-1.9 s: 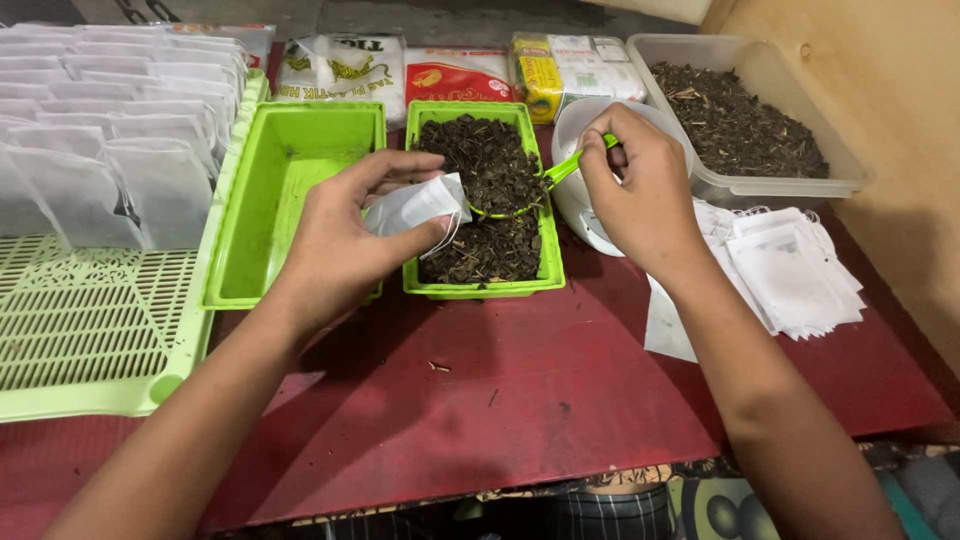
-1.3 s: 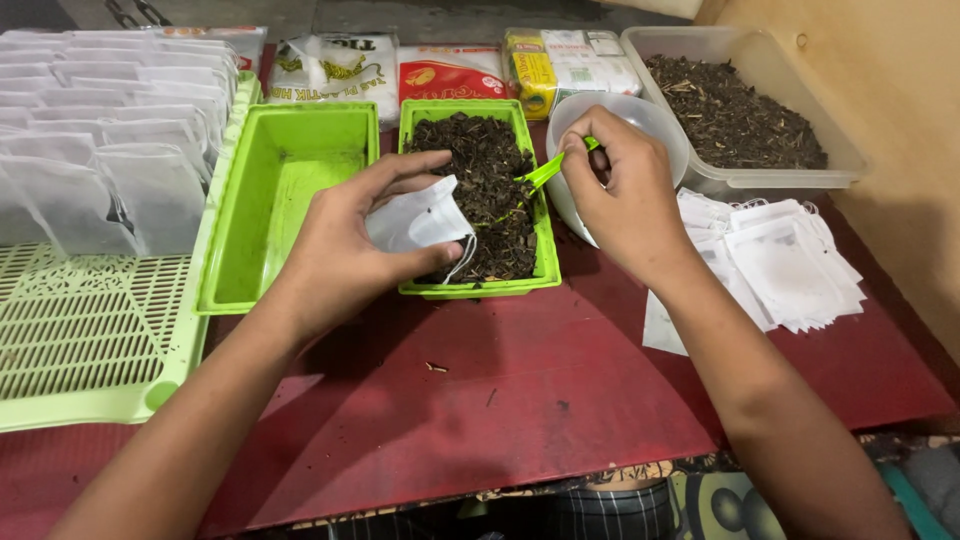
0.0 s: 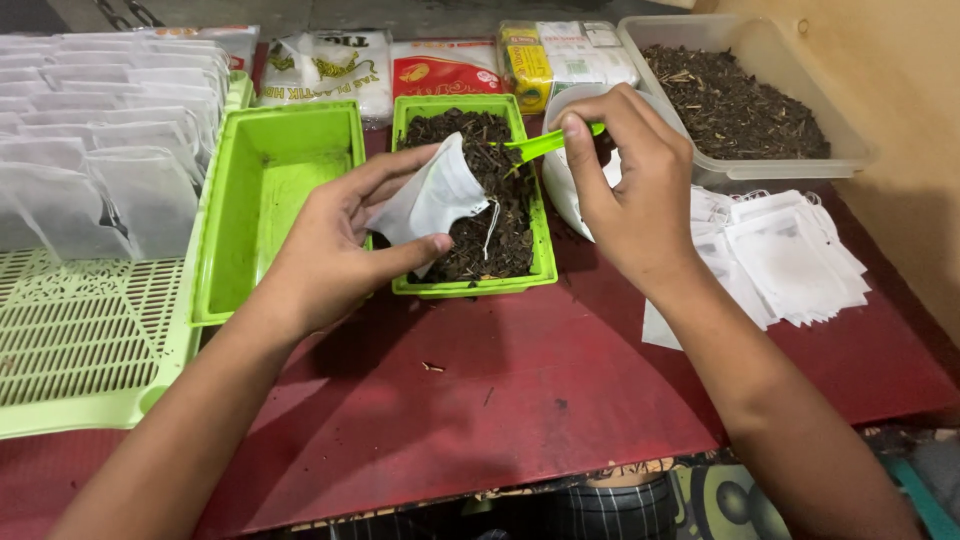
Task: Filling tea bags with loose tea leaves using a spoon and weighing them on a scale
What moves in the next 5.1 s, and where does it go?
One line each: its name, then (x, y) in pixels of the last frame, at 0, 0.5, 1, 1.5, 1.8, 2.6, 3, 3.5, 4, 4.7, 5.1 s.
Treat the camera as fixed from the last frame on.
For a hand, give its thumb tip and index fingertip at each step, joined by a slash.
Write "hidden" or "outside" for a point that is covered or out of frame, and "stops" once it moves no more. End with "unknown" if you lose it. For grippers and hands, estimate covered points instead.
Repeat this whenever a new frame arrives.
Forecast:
white drawstring tea bag: (429, 201) (418, 202) (425, 216) (422, 210) (426, 208) (415, 200) (410, 207) (396, 198) (366, 191) (370, 188) (356, 169)
green plastic spoon: (533, 147) (520, 155) (507, 167) (486, 161) (477, 162) (470, 151) (464, 173) (448, 131) (501, 130) (526, 205) (492, 166)
left hand: (451, 247)/(444, 154) (441, 224)/(434, 177) (453, 232)/(439, 182) (449, 233)/(445, 161) (450, 225)/(448, 163) (436, 213)/(433, 171) (440, 215)/(436, 173) (417, 192)/(420, 181) (374, 158)/(367, 154) (363, 155)/(371, 135) (332, 137)/(345, 111)
right hand: (569, 115)/(559, 130) (557, 123)/(551, 139) (529, 147)/(524, 131) (523, 155)/(511, 137) (527, 153)/(511, 138) (548, 141)/(521, 139) (525, 164)/(494, 163) (535, 149)/(519, 145) (551, 126)/(539, 128) (564, 165)/(547, 169) (547, 149)/(536, 146)

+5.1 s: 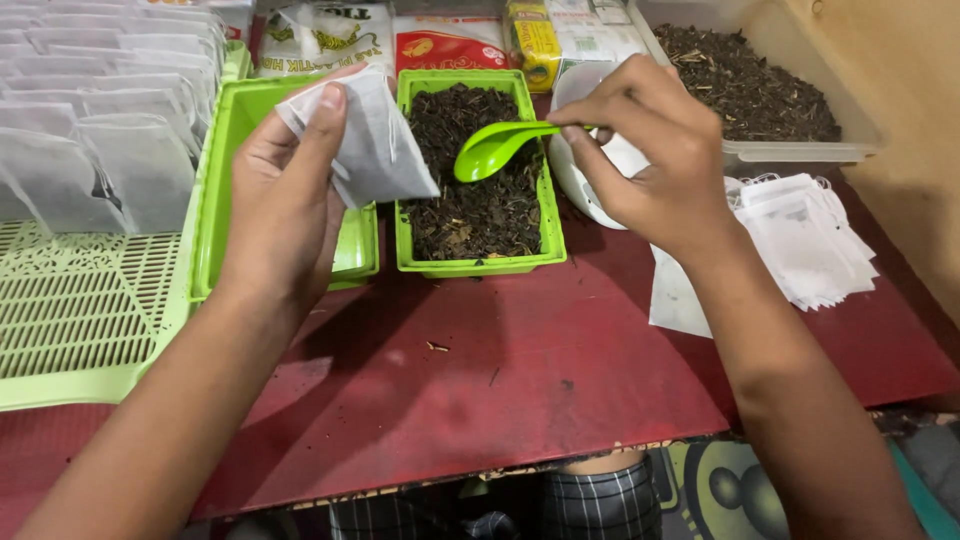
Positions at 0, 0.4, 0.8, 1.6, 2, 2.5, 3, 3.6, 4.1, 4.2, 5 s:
white drawstring tea bag: (365, 138) (348, 158) (298, 118) (314, 145) (318, 144) (322, 146) (324, 137) stops
green plastic spoon: (507, 138) (482, 162) (464, 141) (444, 161) (447, 195) (451, 187) (463, 137) (471, 129) (460, 128) (455, 117) (449, 113)
left hand: (340, 102)/(354, 77) (361, 114)/(327, 115) (237, 62)/(258, 49) (284, 108)/(287, 111) (294, 115)/(285, 105) (306, 116)/(292, 112) (312, 94)/(307, 80) (304, 84)/(294, 74) (309, 88)/(305, 75) stops
right hand: (565, 121)/(553, 118) (527, 161)/(514, 151) (519, 157)/(507, 143) (511, 165)/(504, 153) (510, 196)/(500, 176) (516, 192)/(513, 167) (514, 154)/(514, 125) (518, 139)/(515, 123) (502, 145)/(495, 122) (498, 134)/(494, 113) (484, 134)/(484, 114)

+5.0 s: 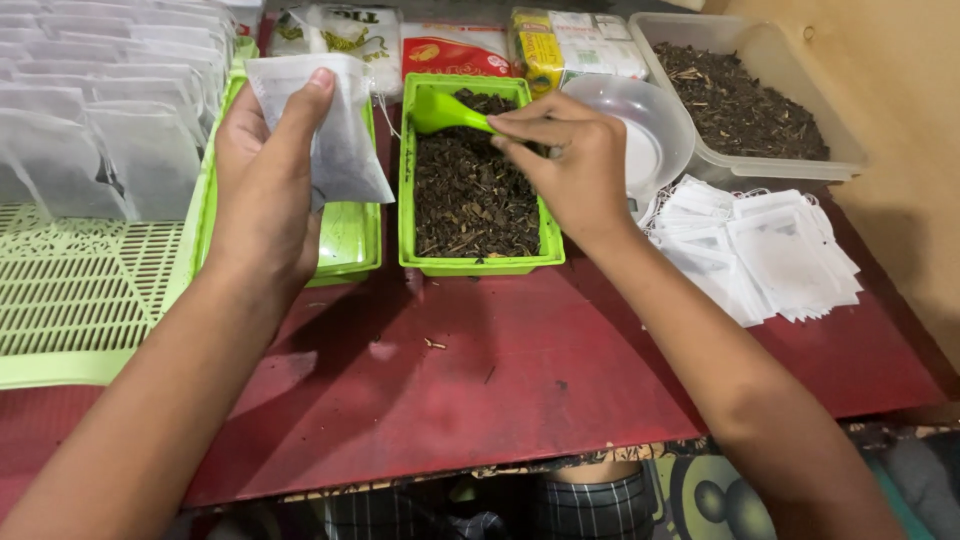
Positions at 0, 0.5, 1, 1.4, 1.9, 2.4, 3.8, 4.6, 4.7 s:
white drawstring tea bag: (330, 131) (327, 133) (361, 123) (404, 150) (460, 211) (479, 152) (463, 151) (478, 132) (481, 136)
green plastic spoon: (458, 114) (471, 110) (511, 107) stops
left hand: (326, 78)/(319, 69) (321, 81)/(316, 66) (351, 96)/(364, 84) (403, 134)/(416, 151) (445, 159)/(457, 150) (466, 198)/(444, 157) (455, 184)/(456, 150) (463, 202)/(423, 197) (467, 207)/(427, 203)
right hand: (490, 137)/(491, 117) (505, 129)/(505, 117) (534, 125)/(533, 104) (533, 125)/(521, 98) (519, 151)/(497, 169) (501, 166)/(506, 164) (470, 211)/(482, 190) (476, 204)/(501, 195) (480, 203)/(495, 186)

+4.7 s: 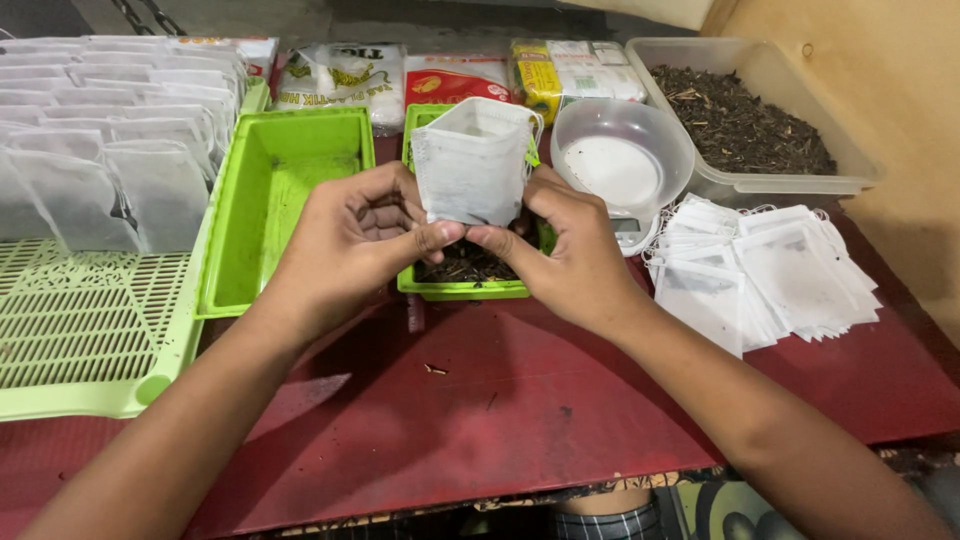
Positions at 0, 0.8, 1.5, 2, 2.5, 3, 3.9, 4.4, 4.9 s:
white drawstring tea bag: (471, 165) (481, 170) (479, 188) (476, 201) (473, 200) (482, 201) (466, 199) (468, 187) (472, 166)
left hand: (459, 235)/(419, 232) (463, 238)/(431, 248) (466, 240)/(457, 242) (465, 239)/(477, 194) (460, 227)/(471, 206) (457, 221)/(454, 208) (449, 210)/(418, 221) (438, 199)/(424, 195) (441, 195)/(435, 168)
right hand: (472, 230)/(488, 213) (480, 218)/(483, 183) (497, 213)/(479, 197) (483, 219)/(488, 203) (482, 221)/(486, 206) (485, 218)/(486, 206) (468, 247)/(477, 219) (471, 232)/(476, 194) (475, 235)/(471, 192)

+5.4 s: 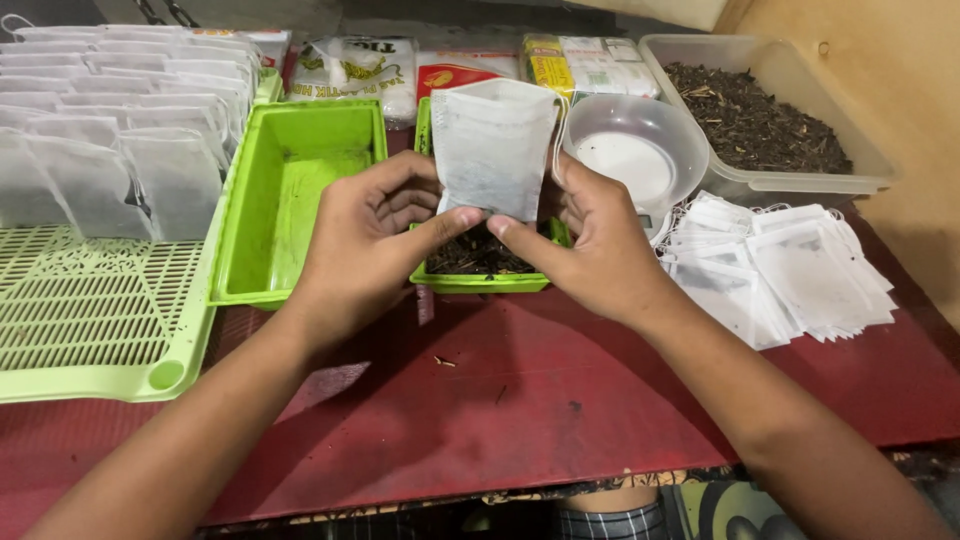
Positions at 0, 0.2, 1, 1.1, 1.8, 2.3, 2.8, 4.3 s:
white drawstring tea bag: (492, 150) (492, 146) (493, 144) (493, 153) (503, 169) (496, 190) (496, 200) (648, 128)
left hand: (479, 218)/(467, 195) (477, 221)/(456, 196) (468, 215)/(437, 203) (469, 218)/(433, 215) (483, 218)/(471, 200) (486, 224)/(470, 217) (483, 211)/(482, 210) (498, 232)/(508, 210)
right hand: (494, 224)/(495, 155) (495, 220)/(495, 167) (497, 215)/(497, 162) (495, 216)/(501, 176) (507, 218)/(503, 231) (504, 207)/(501, 182) (497, 221)/(496, 177) (658, 127)/(651, 103)

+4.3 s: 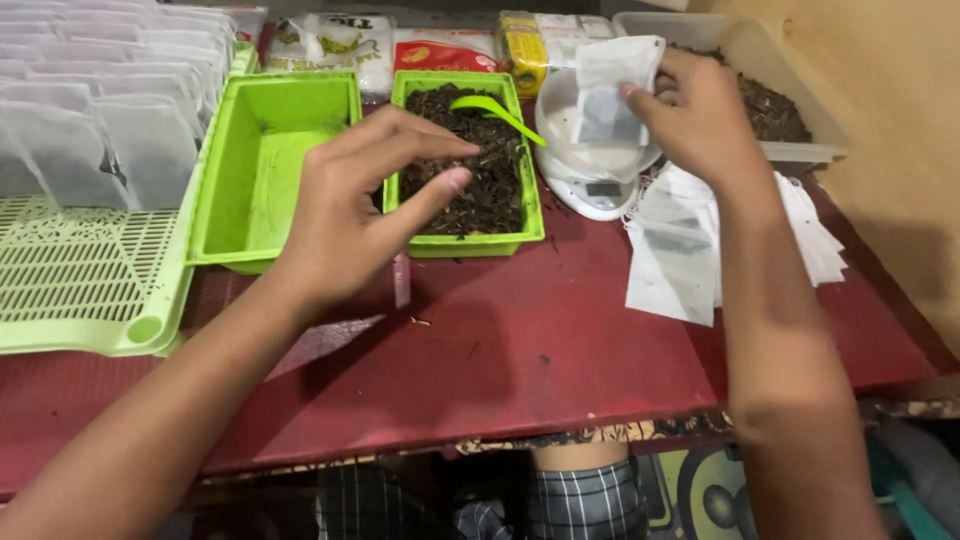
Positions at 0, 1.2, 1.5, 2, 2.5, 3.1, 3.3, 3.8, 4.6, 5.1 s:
white drawstring tea bag: (615, 91) (601, 124) (601, 124) (601, 124) (618, 118) (606, 125) stops
left hand: (465, 174)/(475, 155) (469, 190)/(480, 175) (499, 232)/(506, 198) (593, 98)/(593, 78) (603, 96)/(600, 74) (587, 107)/(582, 99) (588, 89)/(573, 77) (579, 98)/(586, 99) (602, 18)/(591, 35) (604, 38)/(610, 49)
right hand: (623, 90)/(618, 68) (688, 82)/(679, 52) (686, 76)/(700, 50) (679, 87)/(681, 72) (642, 79)/(650, 143) (652, 71)/(630, 118) (658, 65)/(629, 98) (654, 65)/(642, 107) (700, 115)/(668, 64) (666, 92)/(656, 73)

